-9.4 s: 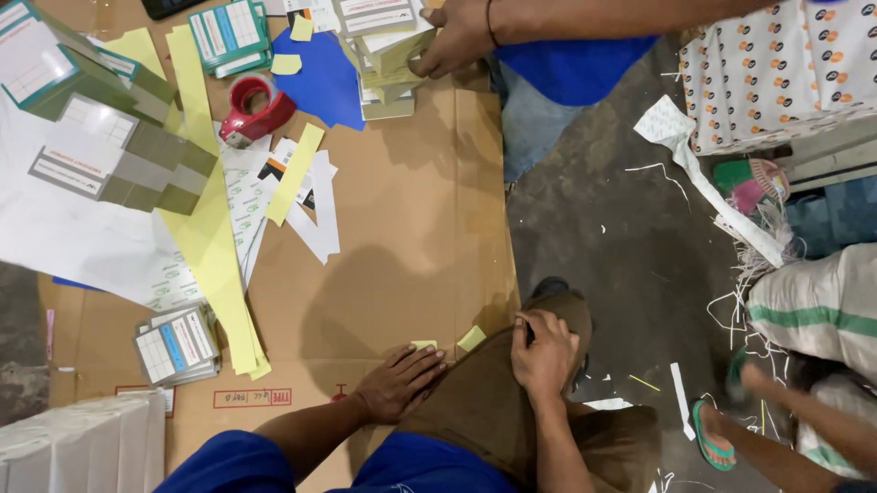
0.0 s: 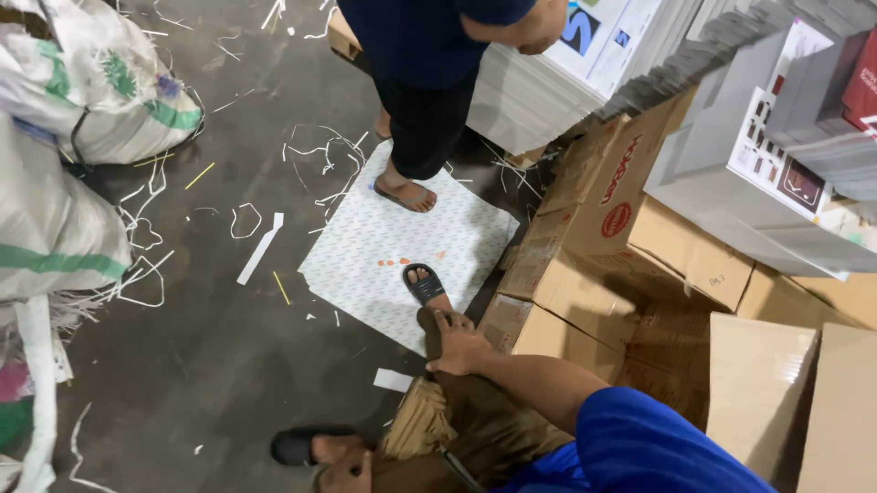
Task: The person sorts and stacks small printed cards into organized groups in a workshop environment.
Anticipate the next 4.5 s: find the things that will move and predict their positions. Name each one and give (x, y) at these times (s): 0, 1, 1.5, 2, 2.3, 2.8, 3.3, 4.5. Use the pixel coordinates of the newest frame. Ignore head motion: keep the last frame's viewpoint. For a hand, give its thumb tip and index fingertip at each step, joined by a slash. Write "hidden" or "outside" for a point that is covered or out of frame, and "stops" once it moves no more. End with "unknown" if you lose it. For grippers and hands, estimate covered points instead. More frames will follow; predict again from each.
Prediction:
right hand: (429, 369)/(441, 308) (434, 399)/(440, 387) (481, 240)/(463, 233) (487, 26)/(475, 36) outside/(482, 11) outside outside outside

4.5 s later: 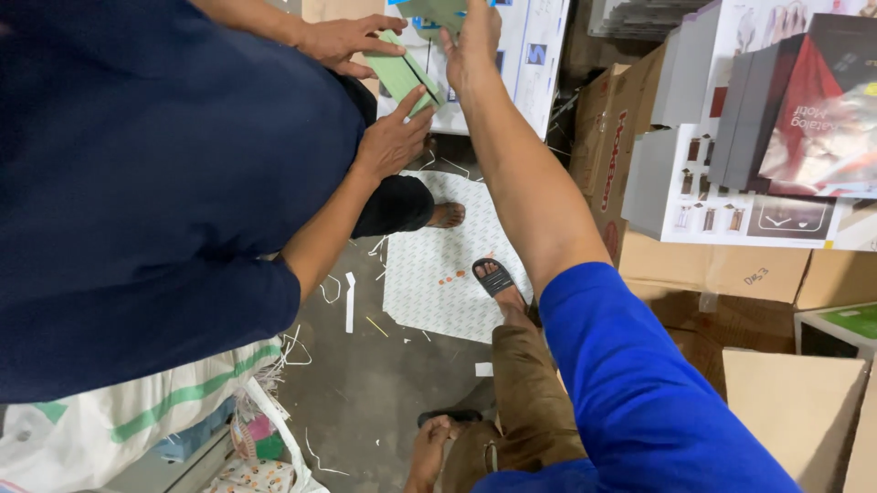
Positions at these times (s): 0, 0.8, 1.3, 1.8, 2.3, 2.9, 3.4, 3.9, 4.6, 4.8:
stack of blue-bordered printed cards: (436, 11) (432, 15) (452, 32) (513, 61) (515, 230) (458, 290) (407, 330) (346, 420) (348, 439) (348, 433)
left hand: (445, 421)/(449, 418) (457, 354)/(455, 345) (468, 199)/(476, 194) (444, 179)/(477, 179) (404, 230)/(454, 201) (430, 312)/(418, 262) (376, 357)/(371, 319) (322, 449)/(326, 422) (327, 467)/(332, 436) (331, 460)/(338, 427)
right hand: outside outside/(459, 7) (484, 32)/(478, 35) (541, 85)/(529, 72) (538, 254)/(528, 214) (480, 310)/(477, 266) (428, 351)/(434, 302) (352, 431)/(357, 382) (348, 443)/(359, 391) (346, 438)/(358, 383)

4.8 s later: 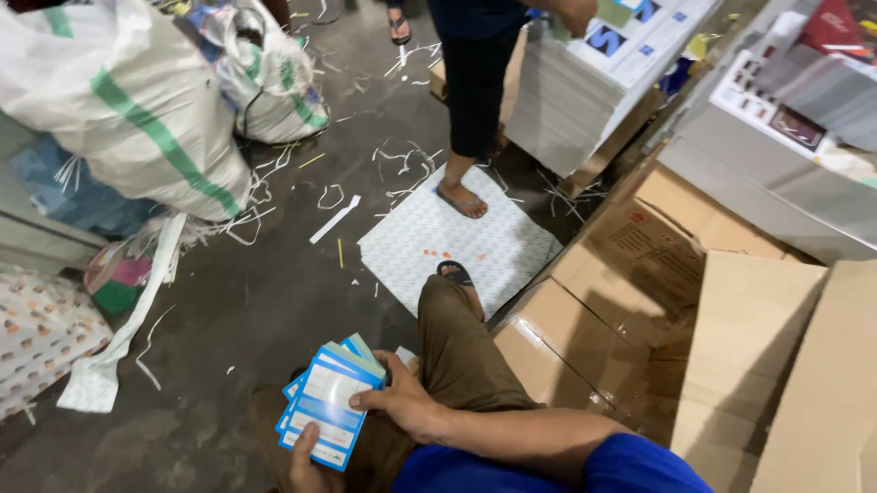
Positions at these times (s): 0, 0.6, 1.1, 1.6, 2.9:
stack of blue-bordered printed cards: (330, 404) (342, 388) (314, 422) outside outside
left hand: (311, 425)/(318, 397) (319, 408)/(329, 383) (300, 449)/(307, 418) outside outside
right hand: (355, 398)/(367, 354) (367, 384)/(378, 344) (338, 411)/(347, 360) outside outside

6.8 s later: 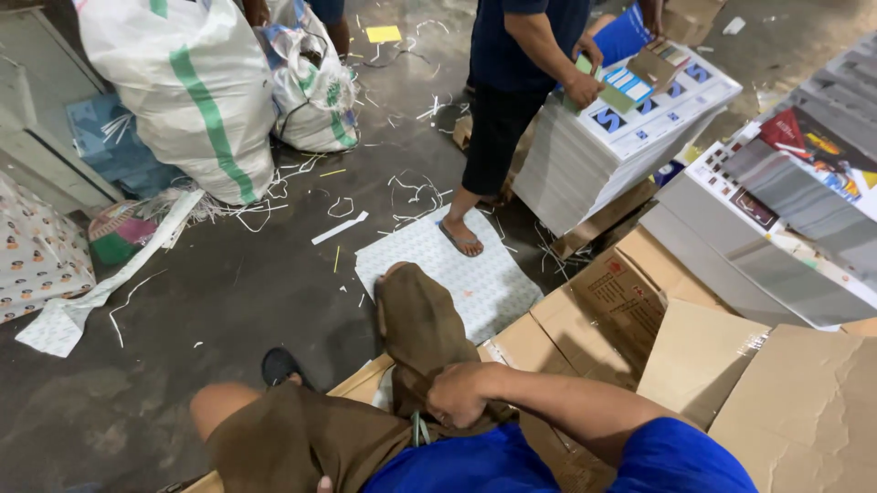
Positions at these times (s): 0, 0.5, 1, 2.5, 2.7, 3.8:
right hand: (457, 420)/(453, 419) (425, 429)/(421, 427) (461, 401)/(453, 401) (318, 440)/(300, 427) (284, 485)/(262, 483) outside

